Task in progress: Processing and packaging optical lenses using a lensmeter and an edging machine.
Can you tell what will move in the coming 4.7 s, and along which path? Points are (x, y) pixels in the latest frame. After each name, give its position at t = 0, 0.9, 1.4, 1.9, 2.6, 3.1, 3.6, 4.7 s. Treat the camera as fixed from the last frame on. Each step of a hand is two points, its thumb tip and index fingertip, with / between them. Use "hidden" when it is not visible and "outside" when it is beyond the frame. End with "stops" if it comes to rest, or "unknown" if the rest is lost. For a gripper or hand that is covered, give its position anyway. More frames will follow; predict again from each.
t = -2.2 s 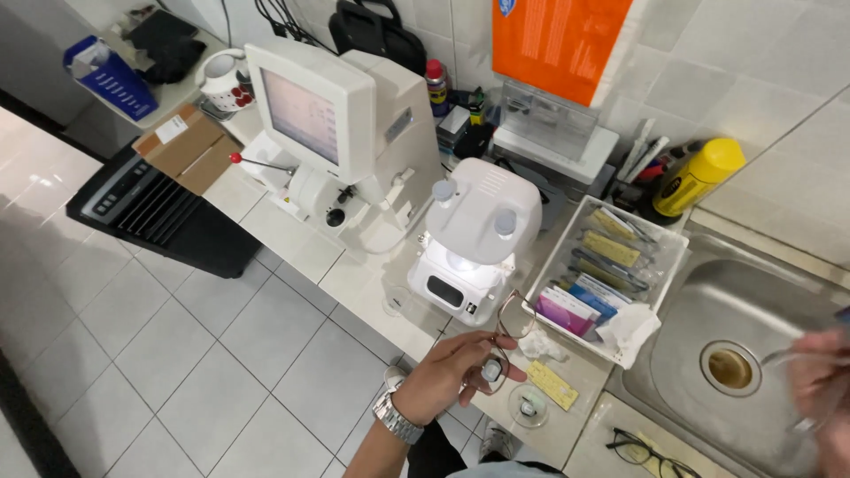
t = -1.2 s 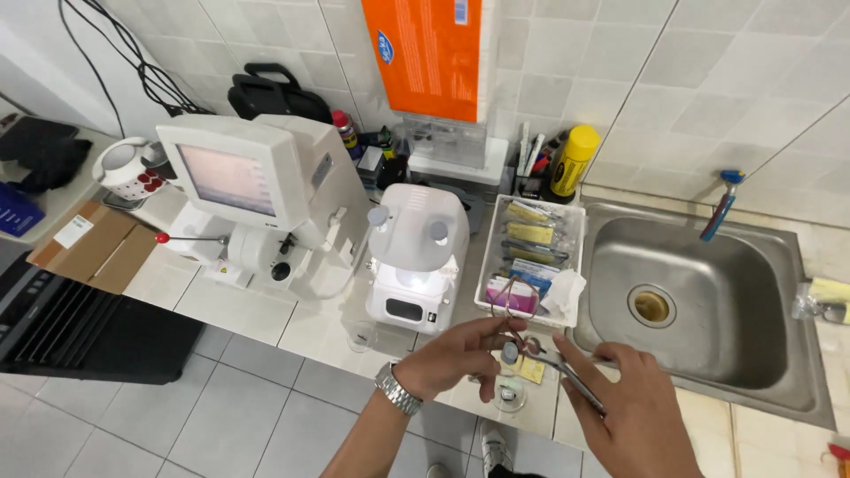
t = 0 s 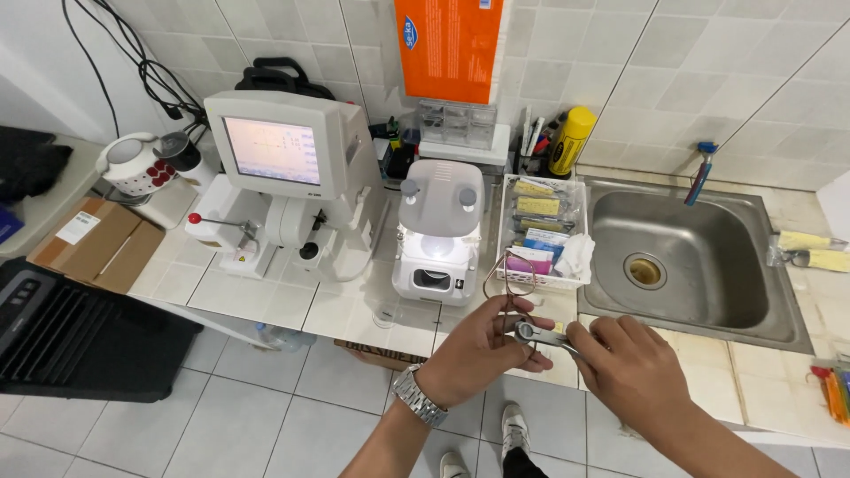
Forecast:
thin brown eyeglass frame: (511, 303) (532, 335) (505, 319) stops
metal pliers: (551, 339) (592, 375) (611, 391) (571, 360) (563, 131) (549, 151) (547, 151) hidden
small black lens block: (523, 331) (575, 363) (597, 377) (548, 343) (434, 331) (463, 212) (458, 211) (462, 204)
left hand: (525, 346)/(532, 314) (509, 359)/(504, 360) (484, 336)/(491, 327) (565, 331)/(560, 314) (453, 312)/(443, 311) (483, 194)/(471, 186) (479, 194)/(464, 189) (516, 377)/(505, 364)

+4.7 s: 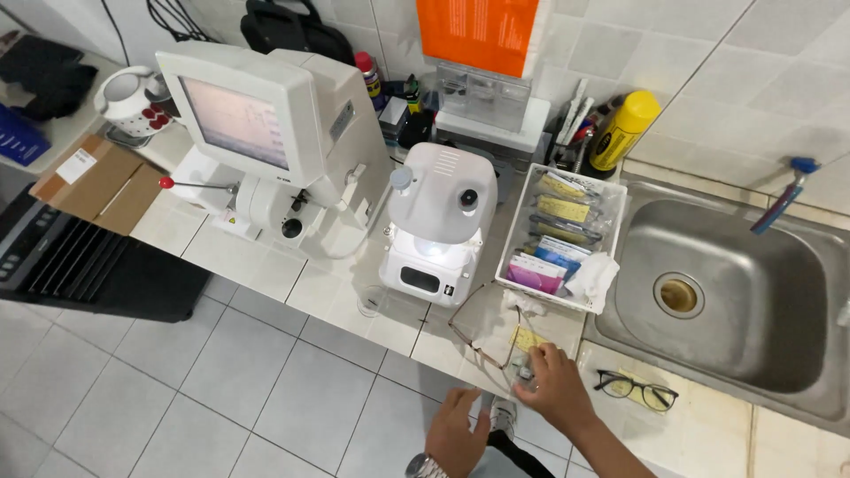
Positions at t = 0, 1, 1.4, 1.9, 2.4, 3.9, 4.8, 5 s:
round clear lens blank with block: (526, 374) outside outside hidden hidden outside outside outside
left hand: (488, 407)/(482, 387) outside outside unknown
right hand: (515, 384)/(529, 353) outside outside unknown

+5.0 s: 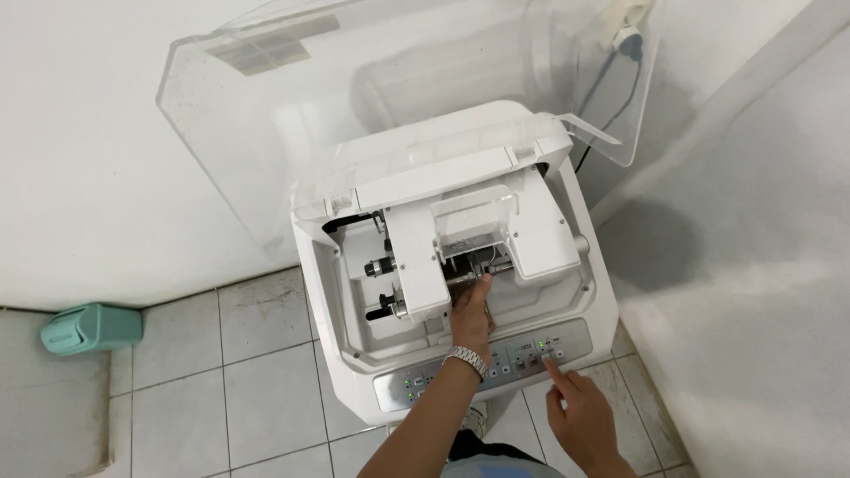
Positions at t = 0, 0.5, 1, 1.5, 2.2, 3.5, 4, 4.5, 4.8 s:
small shaped clear lens: hidden hidden hidden hidden hidden (421, 402) (439, 460) (426, 455) (416, 449)
black clamp knob: (385, 301) (385, 301) (385, 301) (385, 301) (385, 301) (391, 295) (394, 287) (378, 294) (371, 289)
left hand: (489, 274)/(489, 282) (488, 274)/(488, 281) (487, 272)/(489, 284) (493, 274)/(489, 280) (479, 295)/(481, 296) (396, 305)/(389, 291) (397, 290)/(387, 300) (382, 291)/(391, 304) (378, 291)/(386, 288)
right hand: (550, 385)/(542, 353) (540, 382)/(528, 365) (572, 438)/(560, 440) outside outside (429, 417)/(438, 410) (444, 470)/(453, 464) (434, 460)/(442, 452) (427, 458)/(429, 436)

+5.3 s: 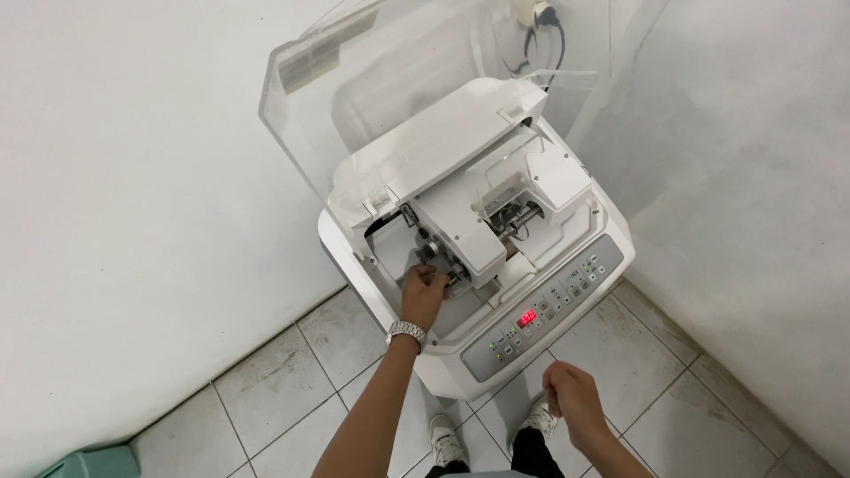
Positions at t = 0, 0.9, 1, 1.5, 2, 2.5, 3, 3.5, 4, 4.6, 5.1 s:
small shaped clear lens: hidden hidden hidden hidden hidden (449, 285) (451, 295) (448, 304) (483, 342) (457, 283) (454, 279)
black clamp knob: (432, 276) (443, 280) (444, 281) (438, 280) (442, 287) (434, 302) (440, 303) hidden hidden hidden hidden
left hand: (438, 272)/(439, 273) (427, 260)/(442, 277) (437, 266)/(444, 275) (440, 273)/(441, 269) (445, 271)/(452, 262) (436, 277)/(441, 284) (434, 281)/(444, 289) (433, 294)/(445, 298) (476, 333)/(479, 337) (457, 310)/(460, 315) (454, 305)/(460, 307)
right hand: (550, 383)/(546, 388) (459, 292)/(466, 288) (458, 292)/(466, 289) (459, 290)/(465, 289) (460, 278)/(462, 291) (455, 292)/(458, 302) (457, 282)/(464, 292) (490, 324)/(477, 312) (485, 334)/(483, 330) (461, 285)/(470, 297) (458, 282)/(469, 295)

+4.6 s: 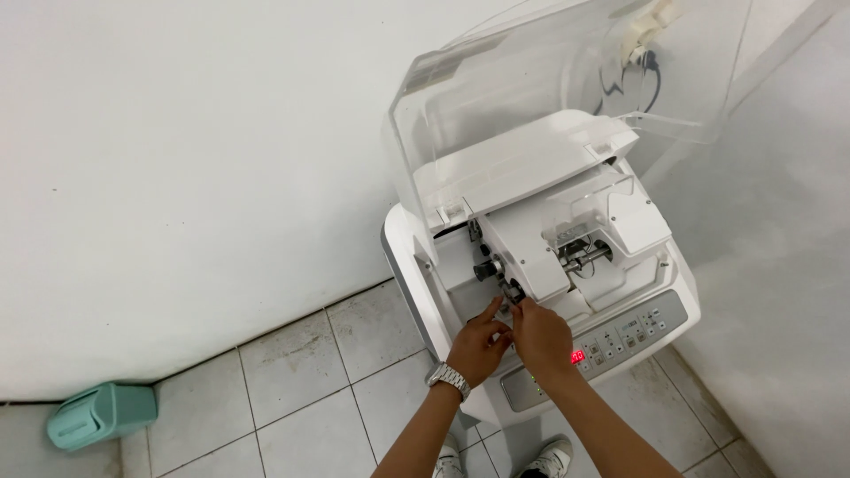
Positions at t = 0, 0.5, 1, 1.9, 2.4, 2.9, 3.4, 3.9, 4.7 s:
black clamp knob: hidden hidden hidden (563, 411) (558, 359) (495, 303) stops
left hand: (509, 333)/(511, 338) (506, 327)/(512, 330) (509, 325)/(513, 330) (572, 388)/(563, 377) (562, 366)/(552, 349) (498, 298)/(497, 298) (501, 302)/(491, 289) stops
right hand: (515, 309)/(521, 322) (513, 305)/(520, 320) (514, 309)/(524, 319) (563, 395)/(567, 414) (582, 363)/(589, 389) (631, 380)/(630, 395) (621, 382)/(619, 398) (615, 389)/(613, 403) (608, 389)/(605, 402)

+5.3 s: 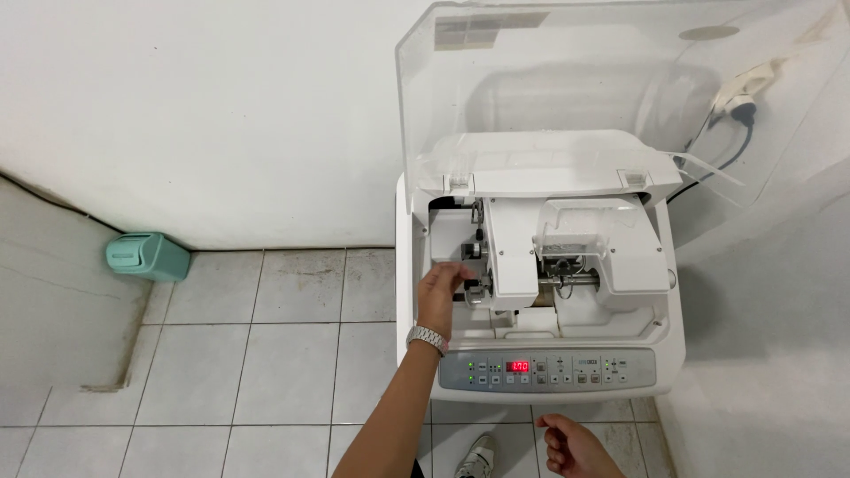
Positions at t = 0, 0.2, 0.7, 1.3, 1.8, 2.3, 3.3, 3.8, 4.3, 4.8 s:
small clear splash cover: (580, 220) (580, 220) (580, 220) (580, 220) (580, 220) (580, 220) (580, 220) (580, 220) (588, 231) (574, 287)
left hand: (453, 268)/(463, 270) (447, 269)/(451, 269) (449, 266)/(461, 274) (453, 256)/(467, 276) (470, 269)/(468, 302) (471, 266)/(466, 305) (472, 269)/(466, 296) (469, 257)/(459, 298) (578, 24)/(558, 23) unknown
right hand: (547, 416)/(540, 426) (548, 415)/(539, 425) (549, 416)/(540, 426) (575, 391)/(571, 410) (579, 376)/(579, 406) (578, 376)/(580, 403) (578, 375)/(578, 403) (609, 338)/(607, 357) (630, 252)/(637, 212) (606, 361)/(606, 331)

